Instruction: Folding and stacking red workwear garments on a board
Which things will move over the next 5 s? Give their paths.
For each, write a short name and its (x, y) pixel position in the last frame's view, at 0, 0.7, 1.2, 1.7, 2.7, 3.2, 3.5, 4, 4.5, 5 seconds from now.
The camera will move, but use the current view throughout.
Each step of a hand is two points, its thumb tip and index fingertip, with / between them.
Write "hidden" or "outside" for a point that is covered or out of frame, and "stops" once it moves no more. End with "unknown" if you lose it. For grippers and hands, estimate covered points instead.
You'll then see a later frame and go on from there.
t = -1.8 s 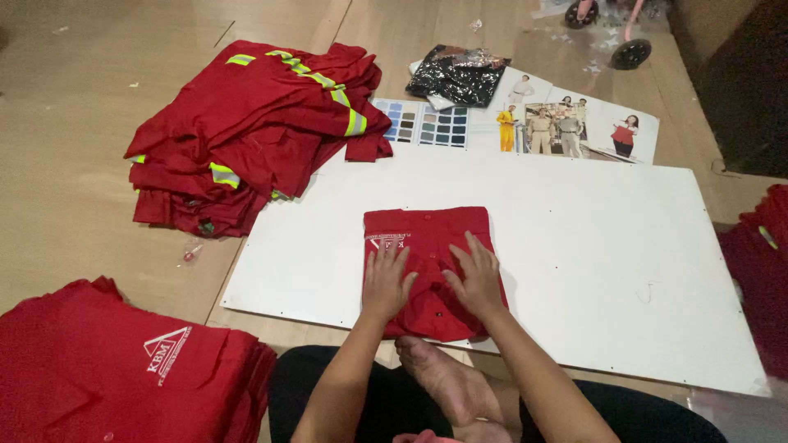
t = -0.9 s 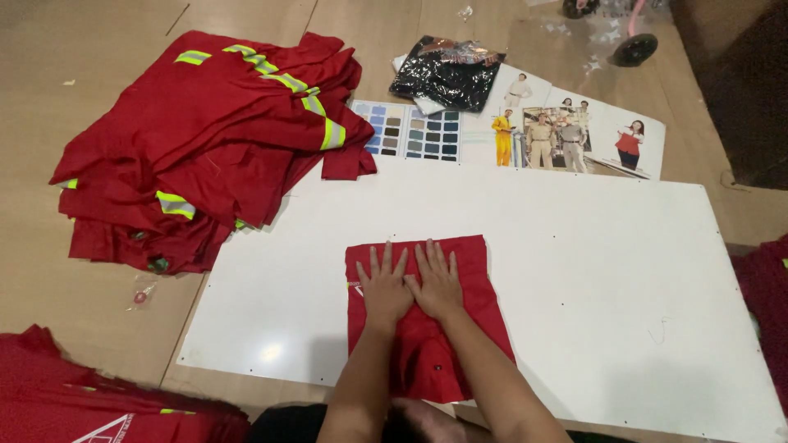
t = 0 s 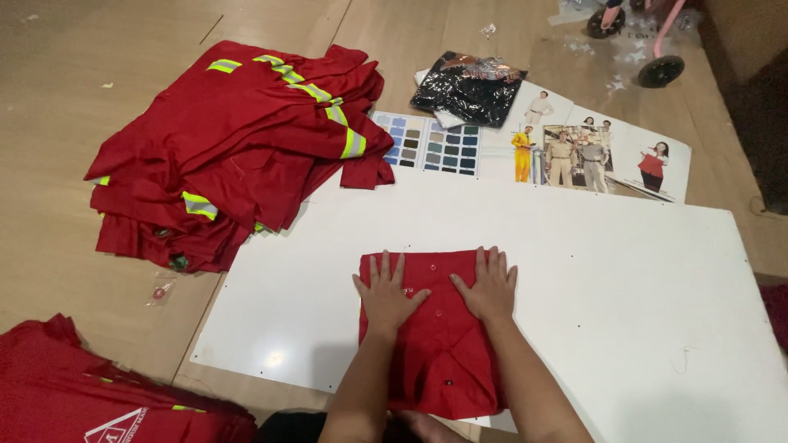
folded red shirt with white logo: (433, 327) (441, 329) (444, 330) (442, 326) (437, 280) (436, 304) (433, 303) (440, 316) (444, 313) (356, 315)
left hand: (428, 292)/(403, 256) (376, 298)/(346, 278) (429, 339)/(411, 311) (424, 334)/(402, 305) (396, 324)/(372, 292) (378, 351)/(350, 331) (367, 340)/(355, 336) (359, 331)/(348, 331) (373, 317)/(371, 326) (256, 375)/(262, 379)
right hand: (451, 273)/(479, 250) (493, 273)/(522, 256) (455, 338)/(470, 308) (494, 339)/(508, 311) (491, 293)/(510, 278) (532, 330)/(528, 325) (509, 339)/(516, 336) (524, 336)/(524, 344) (502, 338)/(504, 339) (427, 329)/(435, 326)

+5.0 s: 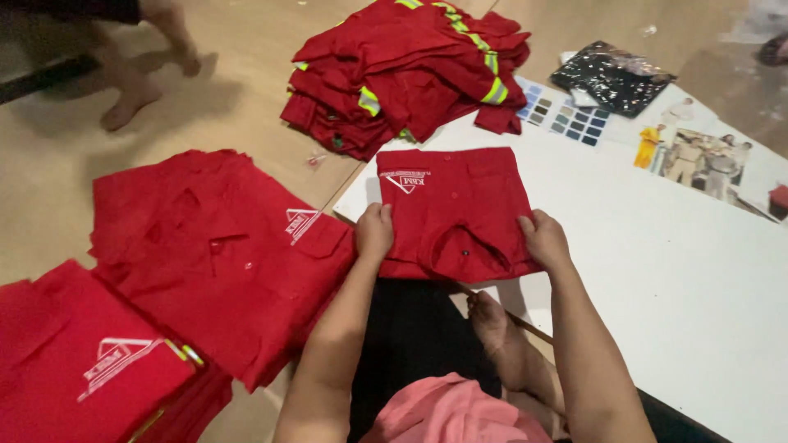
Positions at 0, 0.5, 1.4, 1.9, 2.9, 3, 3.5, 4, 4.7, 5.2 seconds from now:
folded red shirt with white logo: (452, 212) (387, 233) (238, 274) (284, 222) stops
red long-sleeved shirt with reflective stripes: (419, 43) (419, 43) (419, 43) (419, 43) (419, 43) (419, 43) (420, 39) (478, 130) (505, 191) (508, 193)
left hand: (386, 206)/(385, 215) (315, 238)/(319, 243) (219, 342)/(175, 338) (311, 299)/(276, 281) (494, 171)/(485, 158) (485, 135)/(478, 126) (465, 93)/(468, 87) (516, 212)/(528, 217) (498, 298)/(506, 289) (471, 246)/(468, 248)
right hand: (521, 217)/(525, 223) (460, 217)/(468, 222) (320, 228)/(322, 219) (488, 235)/(500, 225) (549, 264)/(572, 256) (547, 268)/(571, 260) (545, 273)/(571, 264) (546, 262)/(570, 256) (538, 307)/(544, 301) (537, 329)/(556, 323)

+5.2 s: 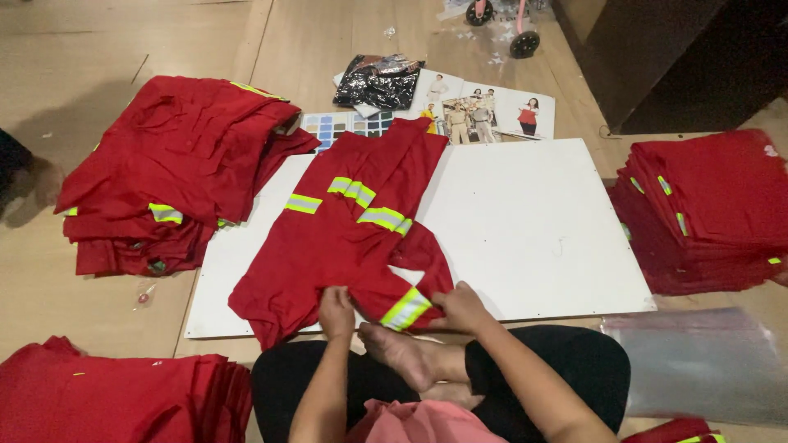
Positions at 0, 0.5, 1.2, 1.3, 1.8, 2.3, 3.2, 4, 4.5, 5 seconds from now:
red long-sleeved shirt with reflective stripes: (345, 228) (318, 225) (315, 225) (313, 225) (315, 222) (315, 226) (312, 231) (314, 237) stops
left hand: (344, 287)/(343, 289) (315, 290)/(294, 278) (372, 310)/(343, 282) (369, 312)/(341, 285) (360, 262)/(361, 257) (332, 271)/(331, 274) (373, 305)/(369, 306) (367, 305)/(361, 313) (430, 258)/(418, 257) (460, 287)/(452, 287)
right hand: (427, 325)/(438, 309) (460, 293)/(455, 267) (495, 252)/(504, 238) (508, 260)/(510, 246) (492, 283)/(495, 270) (494, 281)/(495, 270) (506, 258)/(508, 260) (475, 279)/(484, 262) (464, 289)/(467, 290) (474, 302)/(473, 300)

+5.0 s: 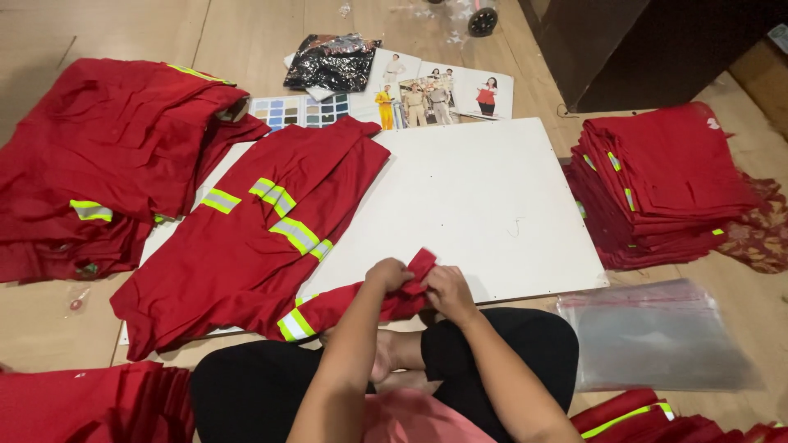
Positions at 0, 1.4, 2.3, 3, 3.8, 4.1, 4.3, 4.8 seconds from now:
left hand: (414, 275)/(407, 275) (419, 290)/(412, 285) (409, 305)/(408, 300) (407, 307)/(408, 304) (408, 308)/(410, 303) (403, 307)/(407, 295) (407, 321)/(400, 293) (403, 318)/(403, 294)
right hand: (426, 290)/(424, 288) (422, 300)/(423, 299) (406, 317)/(410, 317) (404, 315)/(408, 313) stops

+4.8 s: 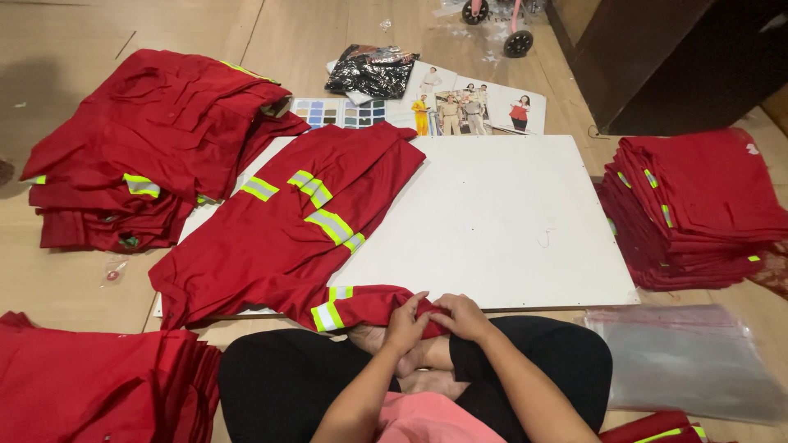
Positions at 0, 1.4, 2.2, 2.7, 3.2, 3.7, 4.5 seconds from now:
left hand: (427, 315)/(428, 292) (426, 309)/(432, 295) (428, 310)/(429, 306) (426, 309)/(424, 309) (427, 292)/(425, 295) (436, 294)/(435, 295) (366, 261)/(361, 253)
right hand: (431, 315)/(429, 308) (435, 314)/(433, 309) (435, 309)/(433, 310) (435, 312)/(432, 312) (437, 296)/(442, 288) (436, 303)/(440, 299) (475, 230)/(480, 232)

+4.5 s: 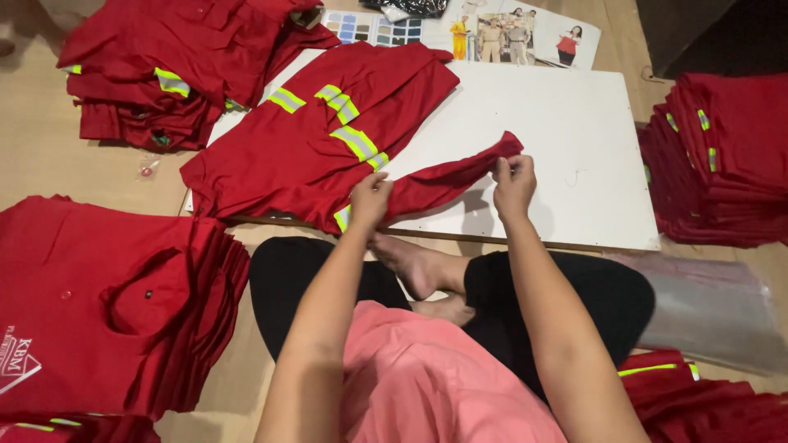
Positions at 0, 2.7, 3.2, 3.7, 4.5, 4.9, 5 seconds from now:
red long-sleeved shirt with reflective stripes: (323, 138) (373, 160) (373, 160) (373, 160) (328, 142) (330, 134) (327, 134)
right hand: (504, 159)/(510, 162) outside (546, 392)/(549, 385) (581, 315)/(584, 317) (538, 194)/(545, 185) (429, 219)/(427, 193) (422, 225)/(414, 212)

